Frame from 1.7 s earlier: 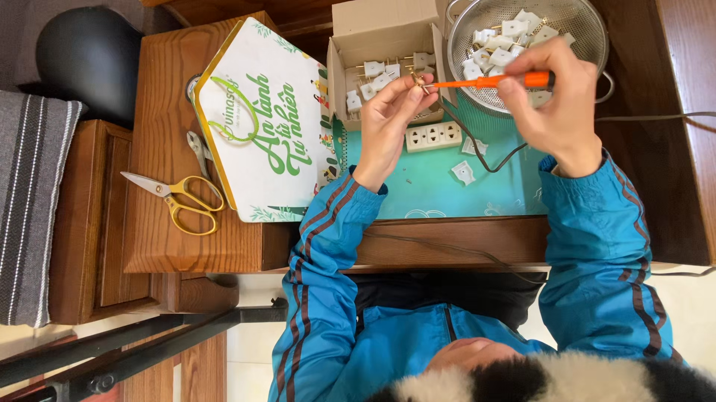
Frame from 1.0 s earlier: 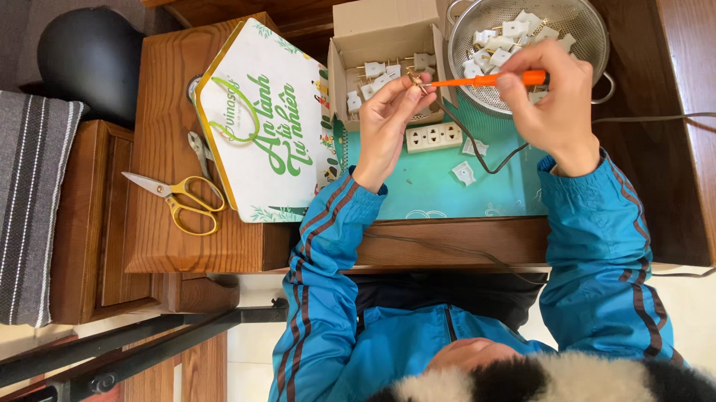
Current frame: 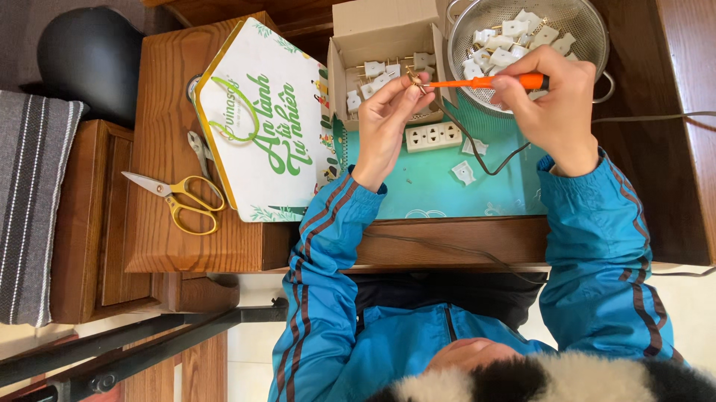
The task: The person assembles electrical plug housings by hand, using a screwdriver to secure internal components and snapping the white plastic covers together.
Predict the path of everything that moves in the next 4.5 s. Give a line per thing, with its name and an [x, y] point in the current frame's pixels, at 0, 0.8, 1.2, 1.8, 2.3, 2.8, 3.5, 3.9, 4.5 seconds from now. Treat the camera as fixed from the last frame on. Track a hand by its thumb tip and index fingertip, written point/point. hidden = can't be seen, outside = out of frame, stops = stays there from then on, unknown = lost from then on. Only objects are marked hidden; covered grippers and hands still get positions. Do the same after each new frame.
orange screwdriver: [488, 83] [485, 84] [487, 82] [482, 85] [490, 73] [480, 82] [477, 84] [471, 87] [466, 89]
brass plug pins: [416, 82] [414, 82] [415, 82] [412, 81] [400, 78] [399, 78] [402, 78] [401, 76] [396, 75]
left hand: [416, 93]/[420, 81] [414, 92]/[418, 79] [414, 93]/[418, 78] [413, 93]/[416, 77] [397, 86]/[399, 77] [400, 87]/[399, 80] [402, 87]/[403, 81] [402, 86]/[400, 81] [396, 83]/[395, 76]
right hand: [495, 71]/[505, 78] [488, 82]/[498, 79] [490, 76]/[502, 74] [485, 84]/[495, 81] [500, 70]/[510, 66] [485, 81]/[493, 75] [485, 83]/[492, 81] [484, 81]/[488, 81] [468, 91]/[472, 88]

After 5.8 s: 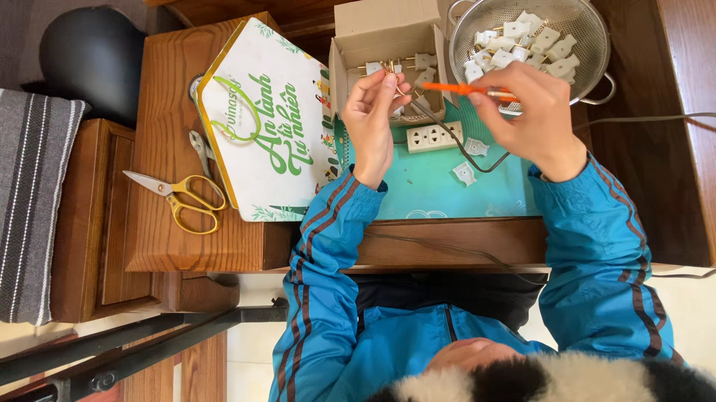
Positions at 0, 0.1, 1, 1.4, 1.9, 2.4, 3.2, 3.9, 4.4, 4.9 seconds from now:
orange screwdriver: [470, 90] [470, 112] [482, 78] [484, 79] [483, 79] [460, 102] [449, 124] [476, 83] [473, 84] [466, 88]
brass plug pins: [390, 73] [394, 73] [397, 72] [398, 73] [399, 73] [405, 80] [402, 81] [397, 75] stops
left hand: [390, 81]/[388, 73] [394, 82]/[392, 73] [397, 84]/[395, 74] [399, 84]/[397, 75] [399, 85]/[399, 76] [409, 89]/[406, 83] [405, 91]/[404, 84] [398, 87]/[396, 78] [402, 89]/[400, 80] [397, 86]/[395, 79]
right hand: [475, 89]/[478, 87] [473, 92]/[484, 102] [495, 70]/[502, 68] [498, 70]/[504, 70] [498, 70]/[503, 70] [446, 123]/[451, 95] [437, 132]/[439, 121] [489, 76]/[486, 72] [488, 73]/[483, 74] [471, 88]/[476, 78]

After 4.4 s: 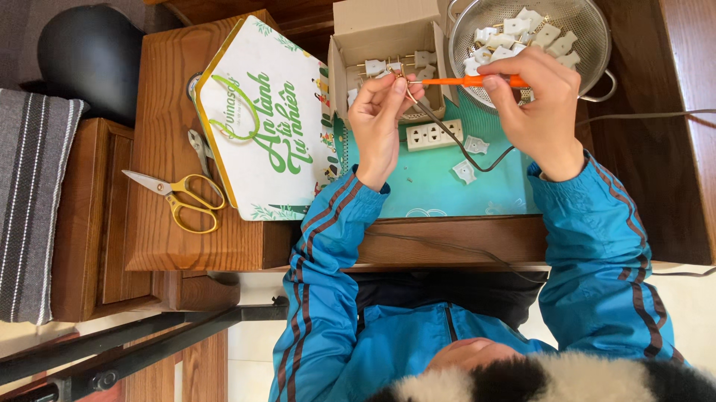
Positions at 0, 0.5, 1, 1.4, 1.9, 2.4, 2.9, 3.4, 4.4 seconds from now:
orange screwdriver: [472, 82] [465, 86] [467, 83] [500, 96] [459, 120] [454, 124] [455, 121] [518, 88] [478, 87]
brass plug pins: [399, 75] [396, 72] [395, 70] [393, 70] [412, 85] [414, 87] [410, 84] [393, 72] [400, 76]
left hand: [401, 87]/[400, 78] [396, 83]/[394, 77] [396, 84]/[393, 75] [393, 84]/[389, 73] [414, 94]/[411, 85] [417, 94]/[414, 87] [413, 92]/[410, 85] [393, 84]/[391, 74] [399, 88]/[398, 78]
right hand: [487, 71]/[483, 72] [470, 86]/[475, 76] [475, 84]/[485, 67] [491, 77]/[497, 90] [445, 122]/[446, 122] [445, 129]/[445, 130] [443, 123]/[442, 122] [527, 67]/[505, 65] [485, 84]/[497, 77]

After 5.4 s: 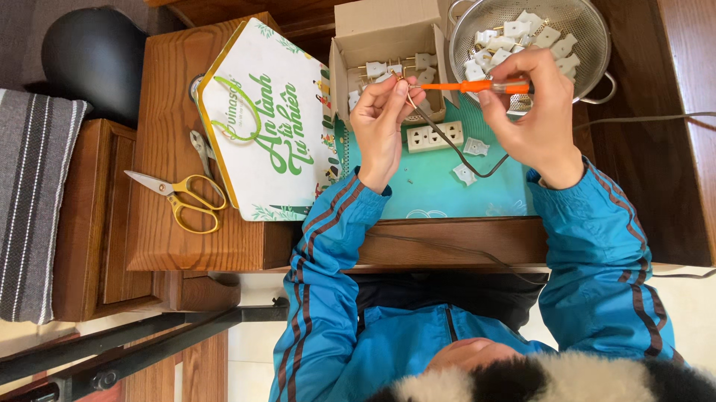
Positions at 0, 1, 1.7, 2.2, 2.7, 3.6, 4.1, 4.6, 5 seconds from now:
orange screwdriver: [472, 86] [452, 123] [464, 106] [450, 101] [496, 82] [483, 89] [472, 94] [472, 93] [472, 88]
brass plug pins: [401, 77] [407, 83] [381, 71] [395, 72] [396, 72] [405, 79] [401, 77] stops
dark electrical cord: [484, 175] [483, 175] [492, 168] [490, 160] [500, 163] stops
left hand: [403, 89]/[401, 80] [410, 94]/[408, 87] [381, 84]/[380, 73] [396, 85]/[393, 75] [397, 86]/[395, 76] [404, 91]/[403, 80] [402, 90]/[401, 78] stops
right hand: [487, 90]/[501, 76] [426, 130]/[435, 124] [448, 112]/[466, 113] [438, 103]/[451, 93] [510, 90]/[511, 71] [492, 81]/[501, 81] [477, 97]/[497, 87] [477, 97]/[497, 88] [481, 86]/[495, 84]

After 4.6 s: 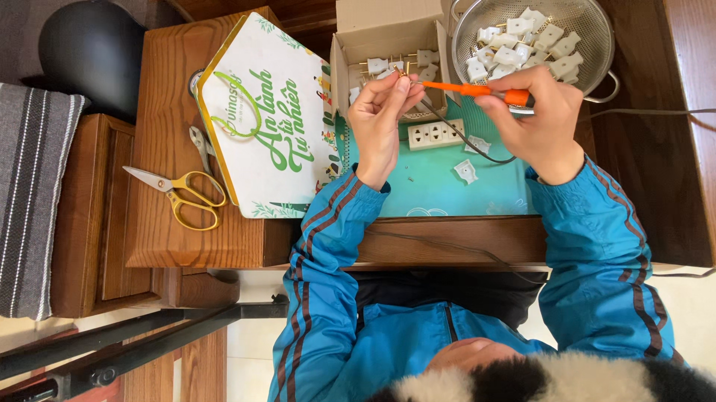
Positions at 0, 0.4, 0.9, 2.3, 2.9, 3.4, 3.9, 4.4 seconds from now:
right hand: [480, 95]/[499, 86] [483, 84]/[498, 81] [493, 80]/[499, 84] [476, 91]/[493, 84] [481, 87]/[493, 81] stops

